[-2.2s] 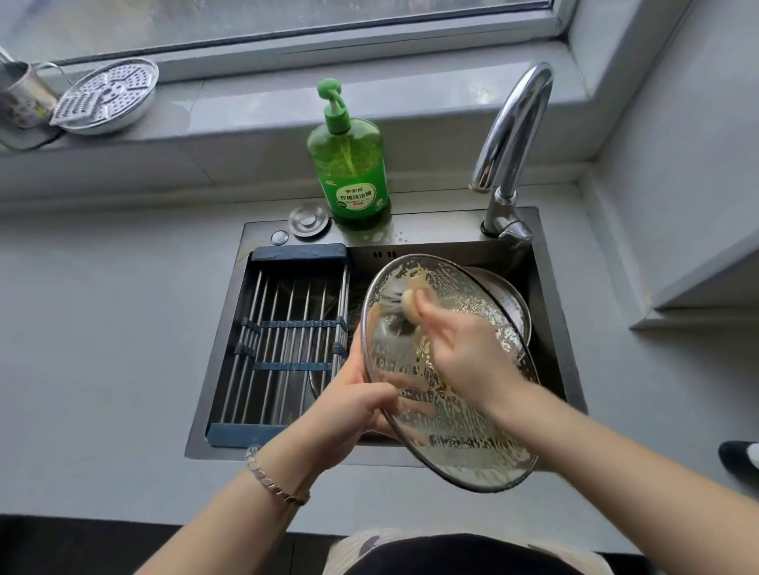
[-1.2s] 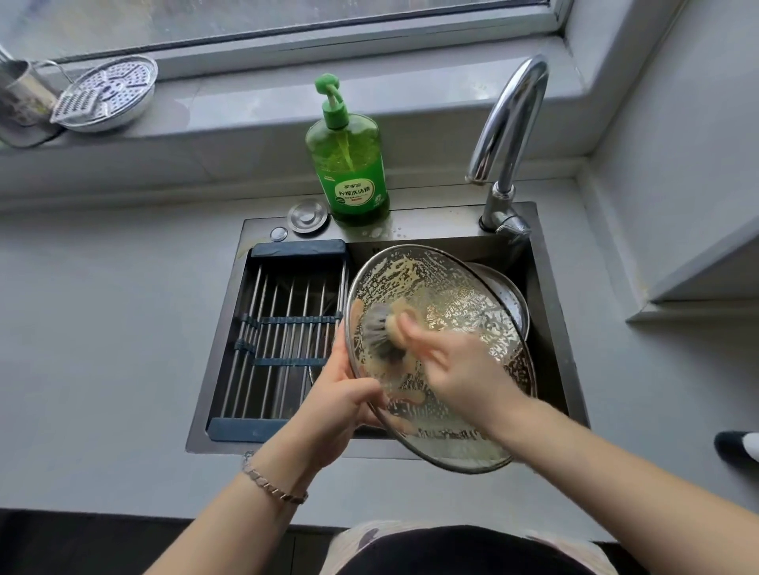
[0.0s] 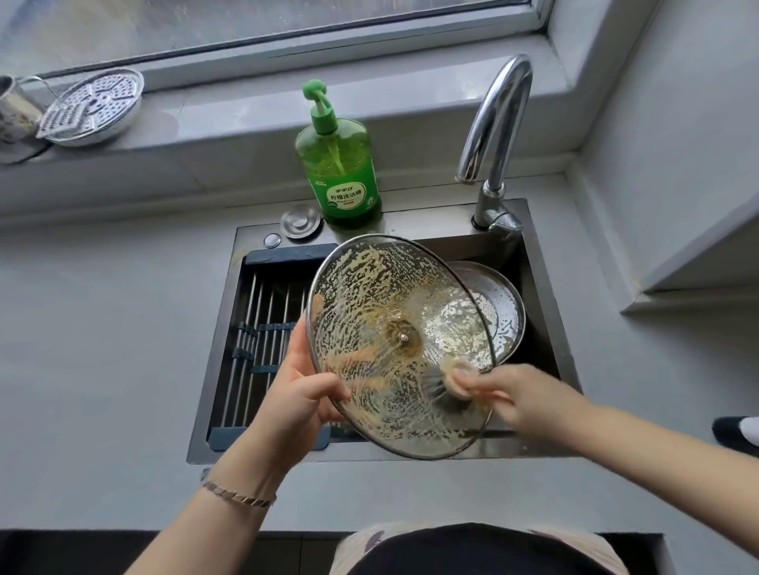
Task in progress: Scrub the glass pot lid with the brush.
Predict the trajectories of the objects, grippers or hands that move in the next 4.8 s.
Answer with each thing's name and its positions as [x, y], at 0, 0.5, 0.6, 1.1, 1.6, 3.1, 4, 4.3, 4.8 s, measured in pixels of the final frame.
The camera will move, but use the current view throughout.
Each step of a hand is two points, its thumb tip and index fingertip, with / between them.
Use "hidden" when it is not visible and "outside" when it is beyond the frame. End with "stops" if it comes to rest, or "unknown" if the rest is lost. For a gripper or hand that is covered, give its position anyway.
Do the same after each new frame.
glass pot lid: [401, 346] [400, 347] [401, 353] [415, 371] [418, 298] [409, 338] [412, 359] [421, 359] [431, 368]
long-handled dish brush: [454, 382] [441, 407] [465, 403] [536, 405] [503, 396] [459, 375] [456, 412] [464, 379] [459, 337]
left hand: [345, 398]/[345, 302] [343, 392]/[342, 298] [339, 396]/[340, 303] [316, 352]/[348, 307] [409, 361]/[396, 313] [369, 407]/[353, 314] [357, 410]/[353, 325] [366, 407]/[362, 322] [377, 410]/[380, 331]
right hand: [468, 389]/[435, 369] [455, 419]/[421, 403] [480, 417]/[446, 399] [488, 351]/[479, 360] [466, 337]/[473, 330] [476, 381]/[451, 370] [470, 420]/[449, 418] [483, 385]/[457, 375] [484, 345]/[455, 334]

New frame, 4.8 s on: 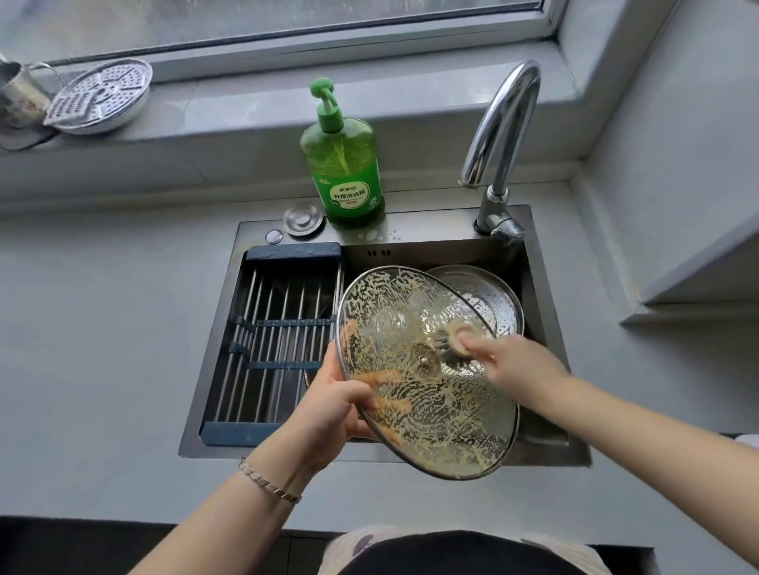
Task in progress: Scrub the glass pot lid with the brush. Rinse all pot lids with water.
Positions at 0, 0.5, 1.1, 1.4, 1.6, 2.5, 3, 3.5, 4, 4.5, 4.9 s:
glass pot lid: [427, 371] [418, 360] [435, 321] [431, 328] stops
long-handled dish brush: [457, 341] [490, 314] [507, 271] [488, 230] [470, 240] [493, 235] [493, 350] [479, 374] [454, 376] [443, 382] [431, 286]
left hand: [371, 411]/[377, 332] [364, 387]/[364, 321] [392, 348]/[387, 315] [377, 350]/[382, 342] [384, 346]/[374, 345] [408, 296]/[408, 279] [456, 238]/[461, 246] [436, 253]/[452, 272] [420, 257]/[429, 284] [436, 261]/[442, 279] [402, 303]/[411, 294]
right hand: [481, 350]/[453, 338] [500, 324]/[485, 309] [502, 291]/[513, 276] [486, 241]/[488, 216] [487, 255]/[484, 263] [506, 246]/[503, 244] [451, 253]/[436, 268] [438, 280]/[436, 297] [422, 282]/[415, 305] [438, 278]/[409, 316] [433, 269]/[439, 315]

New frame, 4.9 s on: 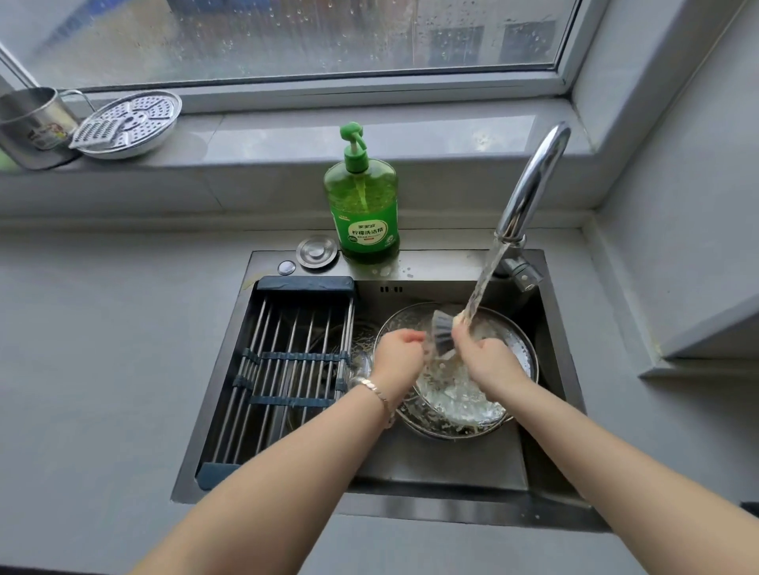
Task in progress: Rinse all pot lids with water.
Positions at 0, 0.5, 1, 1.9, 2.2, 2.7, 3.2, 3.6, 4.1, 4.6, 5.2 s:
glass pot lid: [444, 371] [445, 370] [447, 363] [455, 366] [453, 366] [470, 378] [427, 392] [431, 367] [464, 383] [418, 368] [442, 371]
long-handled dish brush: [453, 332] [507, 376] [530, 366] [414, 364] [440, 352] [406, 324] [517, 374] [474, 380] [485, 335] [490, 313] [459, 301]
left hand: [418, 345]/[428, 336] [404, 408]/[401, 395] [415, 401]/[413, 369] [417, 425]/[430, 356] [409, 419]/[416, 346] [418, 418]/[438, 356] [385, 407]/[404, 369] [410, 377]/[432, 387] [462, 386]/[429, 393] [392, 308]/[416, 335] [406, 296]/[431, 327]
right hand: [455, 314]/[461, 362] [499, 368]/[538, 406] [528, 365]/[551, 407] [431, 374]/[405, 343] [460, 359]/[434, 332] [422, 332]/[398, 303] [508, 396]/[525, 391] [468, 411]/[482, 397] [485, 365]/[484, 349] [499, 325]/[497, 298] [471, 310]/[453, 294]

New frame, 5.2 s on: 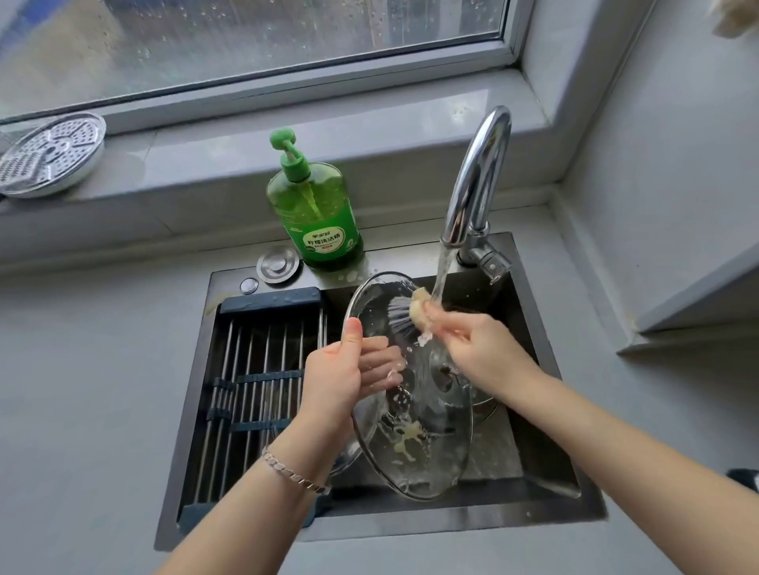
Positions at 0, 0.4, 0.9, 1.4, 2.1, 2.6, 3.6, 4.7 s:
glass pot lid: [410, 385] [415, 387] [412, 368] [403, 352] [348, 323] [424, 393] [420, 358] [462, 389]
long-handled dish brush: [417, 311] [429, 279] [402, 313] [382, 388] [433, 381] [547, 412] [509, 412] [580, 350]
left hand: [359, 316]/[390, 343] [382, 321]/[408, 351] [362, 301]/[395, 328] [330, 302]/[368, 321] [260, 301]/[311, 312] [300, 363]/[343, 375] [332, 334]/[324, 363] [371, 412]/[368, 400]
right hand: [431, 319]/[412, 303] [444, 288]/[428, 268] [421, 331]/[401, 295] [405, 423]/[370, 380] [447, 401]/[432, 367] [507, 317]/[499, 349] [514, 350]/[504, 380] [530, 337]/[546, 309]

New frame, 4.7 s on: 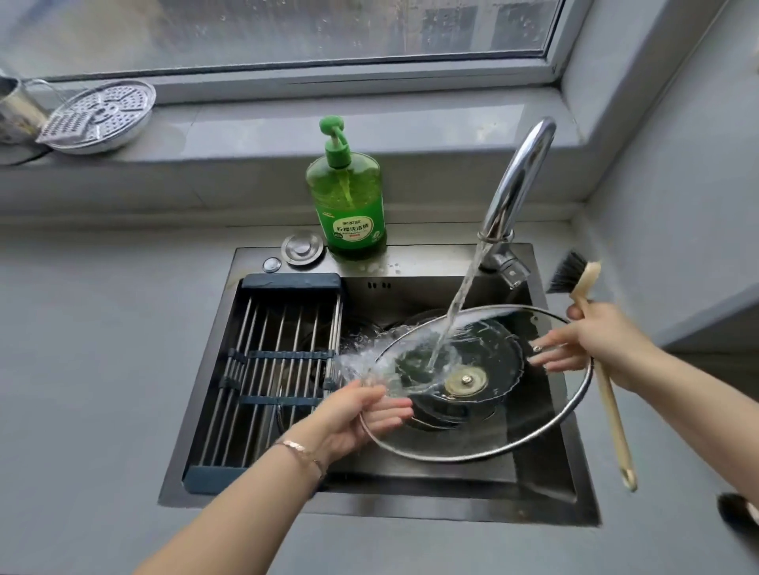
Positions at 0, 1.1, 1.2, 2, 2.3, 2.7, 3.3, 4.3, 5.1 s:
glass pot lid: [477, 383] [532, 420] [541, 411] [510, 381] [499, 429] [279, 467] [184, 368] [267, 349] [294, 364]
long-handled dish brush: [596, 356] [583, 373] [583, 372] [569, 361] [570, 368] [494, 358] [360, 362] [393, 394] [414, 395]
left hand: [385, 395]/[381, 385] [452, 372]/[433, 371] [448, 373]/[435, 387] [420, 361]/[425, 362] [401, 371]/[403, 352] [305, 401]/[312, 409] [241, 399]/[239, 407] [303, 397]/[297, 369] [344, 435]/[363, 412]
right hand: [548, 340]/[568, 314] [522, 353]/[577, 357] [521, 349]/[575, 356] [508, 332]/[558, 341] [499, 347]/[554, 356] [416, 338]/[472, 346] [345, 339]/[345, 340] [374, 390]/[380, 387] [392, 402]/[401, 389]

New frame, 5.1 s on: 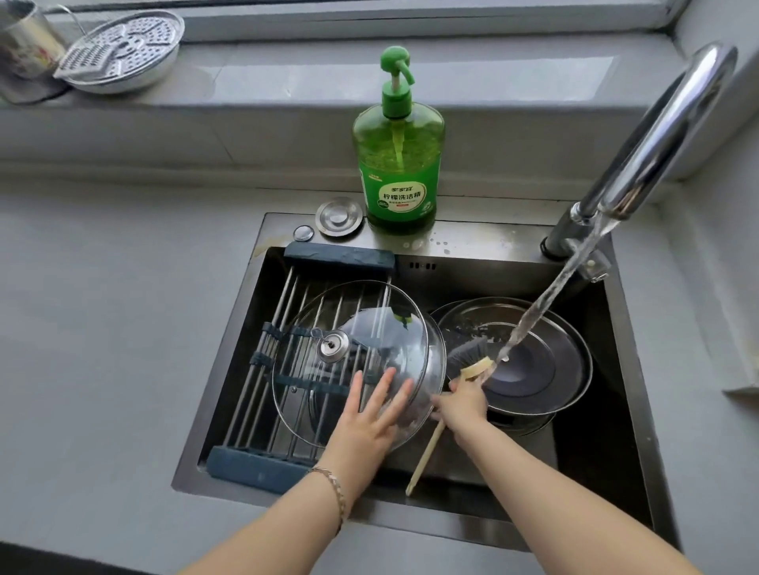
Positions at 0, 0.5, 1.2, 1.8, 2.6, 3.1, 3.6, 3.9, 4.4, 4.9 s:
glass pot lid: [350, 368] [340, 366] [337, 359] [342, 364] stops
long-handled dish brush: [457, 394] [441, 397] [510, 403] [698, 391] [649, 430] [752, 304] [634, 270] [601, 333] [506, 316] [476, 308]
steel pot lid with black knob: [389, 377] [381, 375] [434, 396] [522, 413] [449, 371] [523, 341] [482, 383] [466, 397] [483, 360] [488, 365]
left hand: [379, 434]/[400, 409] [338, 461]/[335, 450] [342, 449]/[328, 433] [412, 404]/[421, 427] [349, 307]/[376, 332] [571, 245]/[523, 309] [490, 352]/[513, 348] [467, 351]/[500, 340] [428, 349]/[451, 305] [439, 362]/[467, 313]
right hand: [431, 398]/[441, 385] [430, 402]/[432, 394] [487, 397]/[501, 398] [646, 382]/[671, 385] [595, 416]/[620, 427] [672, 367]/[747, 387] [609, 316]/[618, 300] [605, 361]/[615, 336] [517, 347]/[507, 310] [493, 345]/[474, 307]

